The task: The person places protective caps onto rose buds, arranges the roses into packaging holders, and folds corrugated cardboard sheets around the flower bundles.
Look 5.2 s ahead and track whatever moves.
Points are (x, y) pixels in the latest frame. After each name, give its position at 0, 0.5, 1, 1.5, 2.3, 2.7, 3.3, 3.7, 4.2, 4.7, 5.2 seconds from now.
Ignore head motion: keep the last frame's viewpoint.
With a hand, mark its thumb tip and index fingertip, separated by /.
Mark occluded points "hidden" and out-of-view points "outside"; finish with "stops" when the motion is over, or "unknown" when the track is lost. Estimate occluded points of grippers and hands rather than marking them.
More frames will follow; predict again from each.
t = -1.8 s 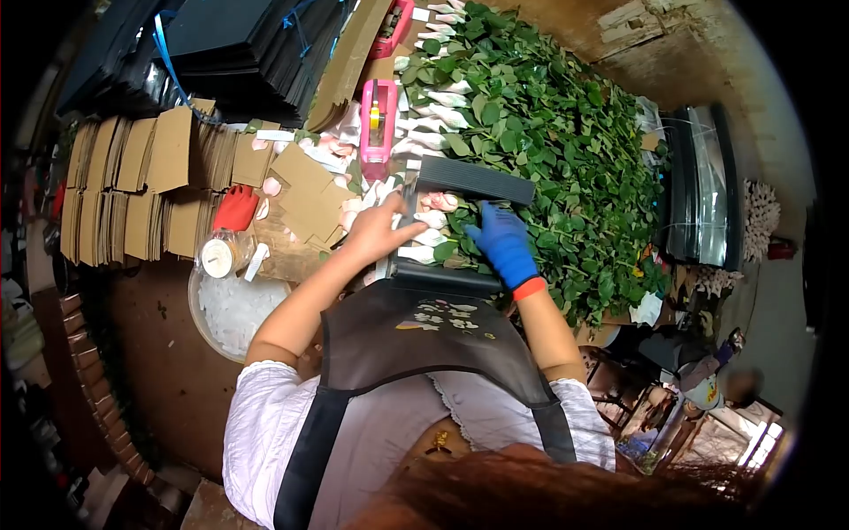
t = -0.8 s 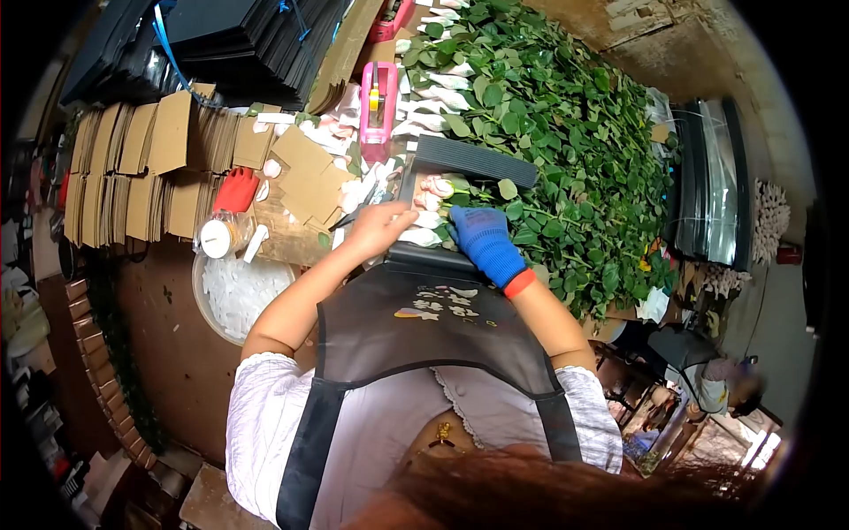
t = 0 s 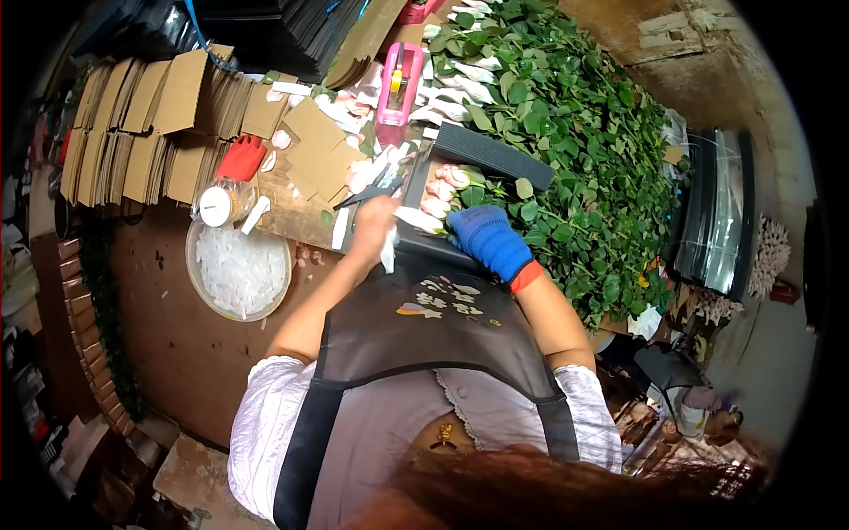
black corrugated wrapping sheet: (470, 204) (470, 204) (470, 204) (470, 204) (470, 204) (470, 204) (470, 204) (470, 204) (470, 204) (470, 204) (465, 245)
white mesh bud cap: (417, 219) (375, 239) hidden hidden hidden hidden hidden hidden hidden hidden hidden
left hand: (393, 200)/(397, 212) (359, 217)/(345, 210) (410, 205)/(411, 213) (425, 232)/(438, 239) (431, 231)/(426, 178) (440, 215)/(435, 179) (443, 206)/(436, 188) (442, 203)/(432, 174) (443, 190)/(429, 174) stops
right hand: (452, 235)/(459, 229) (450, 227)/(452, 229) (454, 232)/(457, 229) (456, 240)/(461, 230) (452, 221)/(460, 218) (470, 206)/(474, 209) (465, 197)/(476, 182) (460, 189)/(466, 181) (472, 195)/(470, 169) (494, 224)/(499, 199) (523, 294)/(515, 289)

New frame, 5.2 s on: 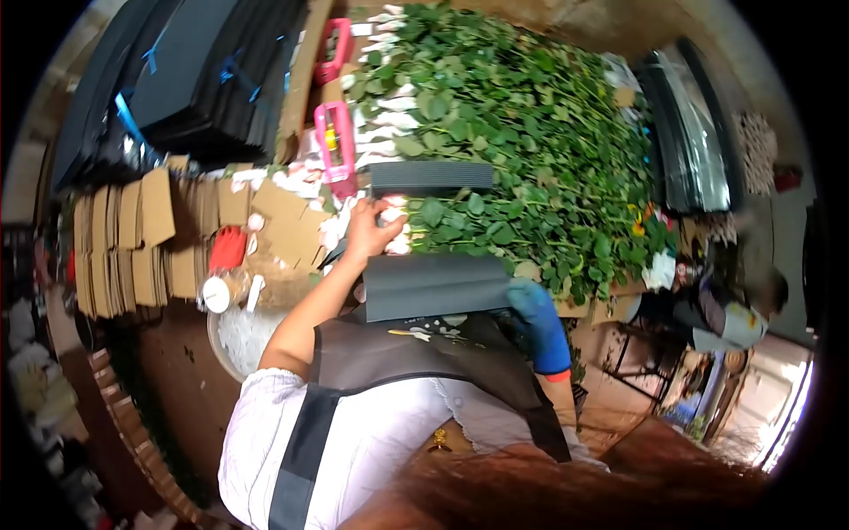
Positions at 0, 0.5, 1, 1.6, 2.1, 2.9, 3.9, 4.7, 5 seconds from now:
black corrugated wrapping sheet: (435, 265) (427, 231) (424, 226) (432, 216) (441, 224) (429, 220) stops
small brown cardboard piece: hidden (281, 243) (281, 243) (288, 228) (411, 230) (408, 223) (406, 216) stops
long-stemmed pink rose: hidden hidden hidden hidden (498, 70) (500, 62) (519, 257) (507, 267) (507, 267)
long-stemmed pink rose: hidden hidden hidden hidden hidden hidden (513, 84) (493, 64) (503, 233)
white mesh bud cap: hidden hidden hidden hidden hidden hidden hidden outside (387, 211)
left hand: (402, 222)/(388, 209) (381, 227)/(378, 224) (417, 249)/(426, 204) (416, 235)/(426, 205) (422, 247)/(431, 217) (401, 241)/(409, 226) (404, 266)/(411, 223) (399, 268)/(409, 248) (395, 269)/(396, 220)
right hand: (499, 292)/(492, 290) (437, 242)/(444, 212) (420, 258)/(431, 245) (302, 226)/(285, 204) (422, 238)/(429, 240) (485, 80)/(483, 71) (569, 258)/(556, 245) (534, 84)/(520, 62) (557, 237)/(543, 222)

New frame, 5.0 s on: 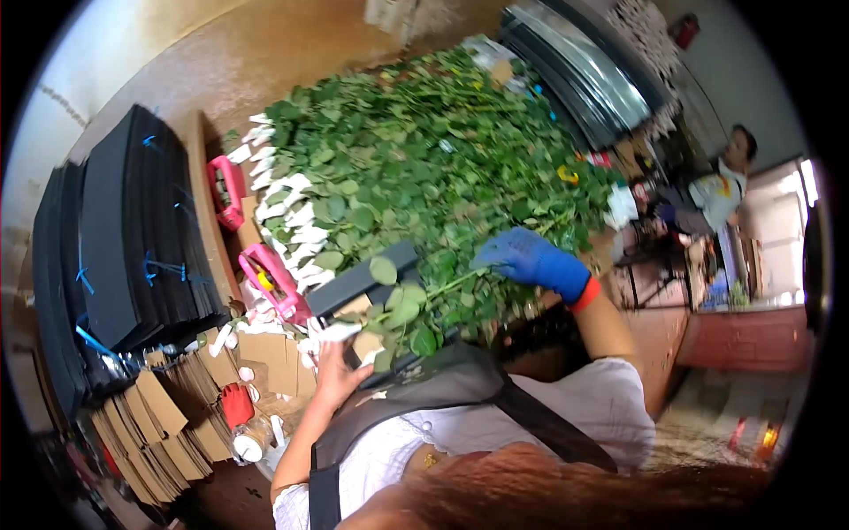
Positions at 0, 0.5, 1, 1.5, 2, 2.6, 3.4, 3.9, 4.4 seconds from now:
long-stemmed pink rose: (448, 286) (454, 297) (463, 306) (463, 306) (463, 306) (463, 306) (463, 306) hidden hidden
long-stemmed pink rose: hidden hidden (360, 98) (349, 99) (360, 156) hidden hidden hidden hidden
long-stemmed pink rose: hidden hidden hidden hidden (365, 90) (376, 73) (455, 263) (454, 279) (454, 279)
long-stemmed pink rose: hidden hidden hidden hidden hidden hidden (398, 109) (391, 101) (408, 202)
white mesh bud cap: (337, 333) (373, 339) (373, 341) hidden hidden hidden hidden hidden hidden
white mesh bud cap: hidden hidden hidden hidden (262, 124) (261, 122) (364, 339) (373, 352) (361, 336)
white mesh bud cap: hidden hidden hidden hidden hidden hidden hidden (260, 152) (247, 270)
left hand: (374, 368)/(351, 329) (373, 367)/(373, 336) (371, 352)/(367, 336) (369, 351)/(368, 333) (372, 349)/(369, 338) (372, 349)/(370, 337) (371, 343)/(363, 325) (370, 337)/(361, 325) (368, 331)/(354, 320)
right hand: (495, 269)/(475, 265) (500, 286)/(488, 280) (416, 137)/(408, 126) (409, 94)/(398, 86) (442, 128)/(433, 128) (407, 53)/(383, 47) (521, 209)/(505, 203) (421, 101)/(419, 79) (533, 162)/(525, 145)

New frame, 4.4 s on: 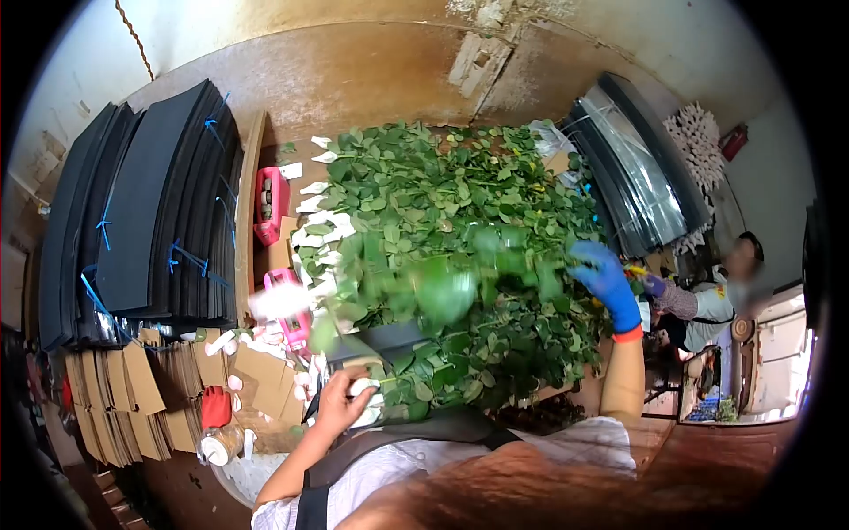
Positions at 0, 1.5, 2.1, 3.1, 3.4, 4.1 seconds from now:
long-stemmed pink rose: (448, 284) (446, 354) stops
long-stemmed pink rose: hidden (426, 151) (411, 139) (402, 136) (427, 311) (429, 378)
white mesh bud cap: (361, 387) hidden hidden hidden hidden (316, 425)
white mesh bud cap: (277, 301) (358, 394) (371, 391) hidden hidden hidden
white mesh bud cap: hidden (321, 159) (321, 159) (316, 145) (324, 367) (356, 360)
right hand: (572, 273)/(570, 255) (497, 199)/(490, 186) (485, 134)/(484, 129) (431, 143)/(427, 132) (528, 269)/(500, 251) (407, 379)/(405, 350)

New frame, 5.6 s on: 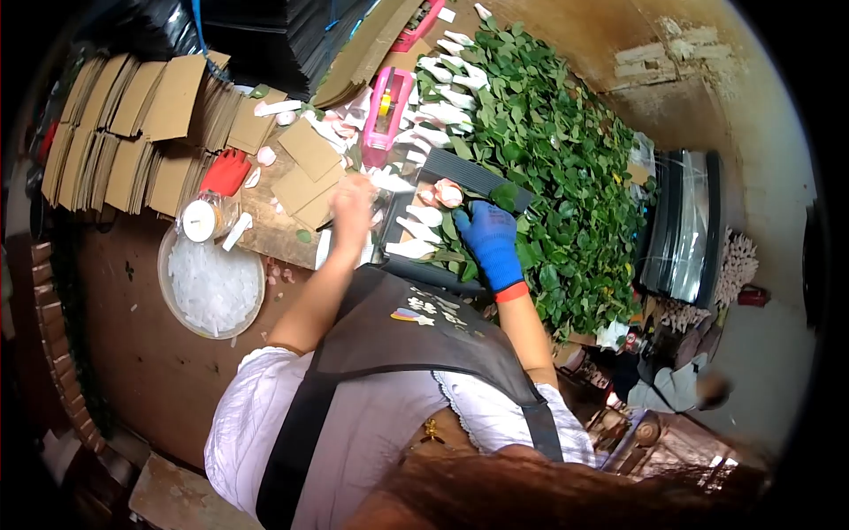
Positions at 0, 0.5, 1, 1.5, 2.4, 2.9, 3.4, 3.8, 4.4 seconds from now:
long-stemmed pink rose: (511, 276) (511, 276) (511, 276) (508, 273) (511, 272) (519, 299) (539, 317) (527, 317) (538, 304)
long-stemmed pink rose: (536, 231) (536, 231) (536, 231) (536, 231) (536, 231) (536, 231) (536, 231) (531, 248) (514, 243)
white mesh bud cap: (419, 232) (419, 232) (421, 232) (343, 265) hidden hidden hidden hidden hidden
white mesh bud cap: (424, 215) (443, 217) hidden hidden hidden hidden hidden hidden hidden
left hand: (370, 182)/(373, 194) (421, 212)/(403, 218) (407, 225)/(386, 224) (372, 228)/(356, 237) (331, 235)/(323, 227) (443, 258)/(429, 253) (449, 250)/(462, 225) (444, 241)/(469, 220) (440, 227)/(455, 210)
right hand: (453, 216)/(469, 216) (447, 223)/(467, 215) (440, 247)/(443, 227) (452, 252)/(460, 246) (487, 246)/(488, 226) (489, 314)/(476, 295) (510, 314)/(497, 294) (577, 356)/(579, 341) (559, 250)/(571, 234)

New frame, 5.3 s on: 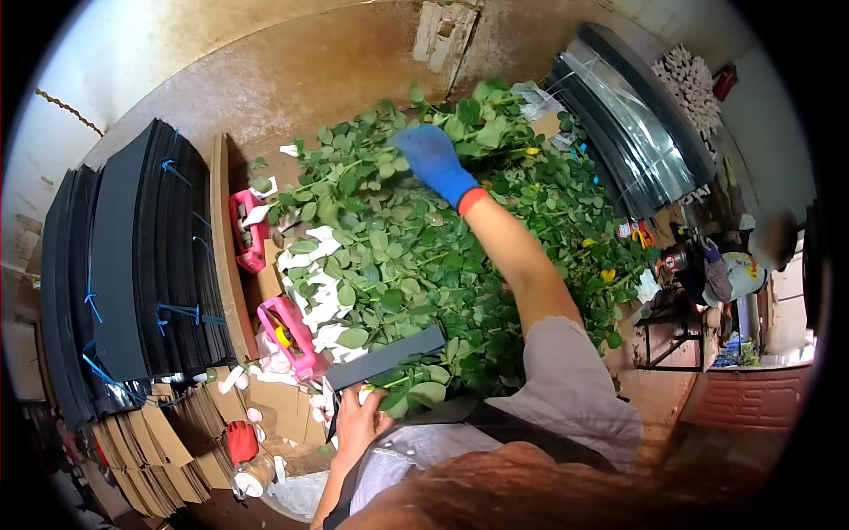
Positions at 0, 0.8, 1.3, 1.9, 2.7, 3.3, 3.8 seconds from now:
long-stemmed pink rose: (460, 367) (460, 348) (459, 335) stops
long-stemmed pink rose: (395, 159) (440, 367) (477, 368) (433, 401) (436, 374) stops
white mesh bud cap: (256, 216) (324, 452) (299, 451) hidden hidden hidden hidden
left hand: (385, 417)/(382, 393) (346, 441)/(317, 407) (272, 451)/(290, 447) (348, 454)/(336, 434) (367, 436)/(349, 401) (369, 437)/(352, 402) (395, 435)/(362, 394)
right hand: (410, 147)/(401, 139) (550, 316)/(532, 303) (552, 340)/(535, 323) (444, 423)/(423, 409) (407, 430)/(413, 419) (407, 429)/(414, 418) (396, 428)/(401, 413)

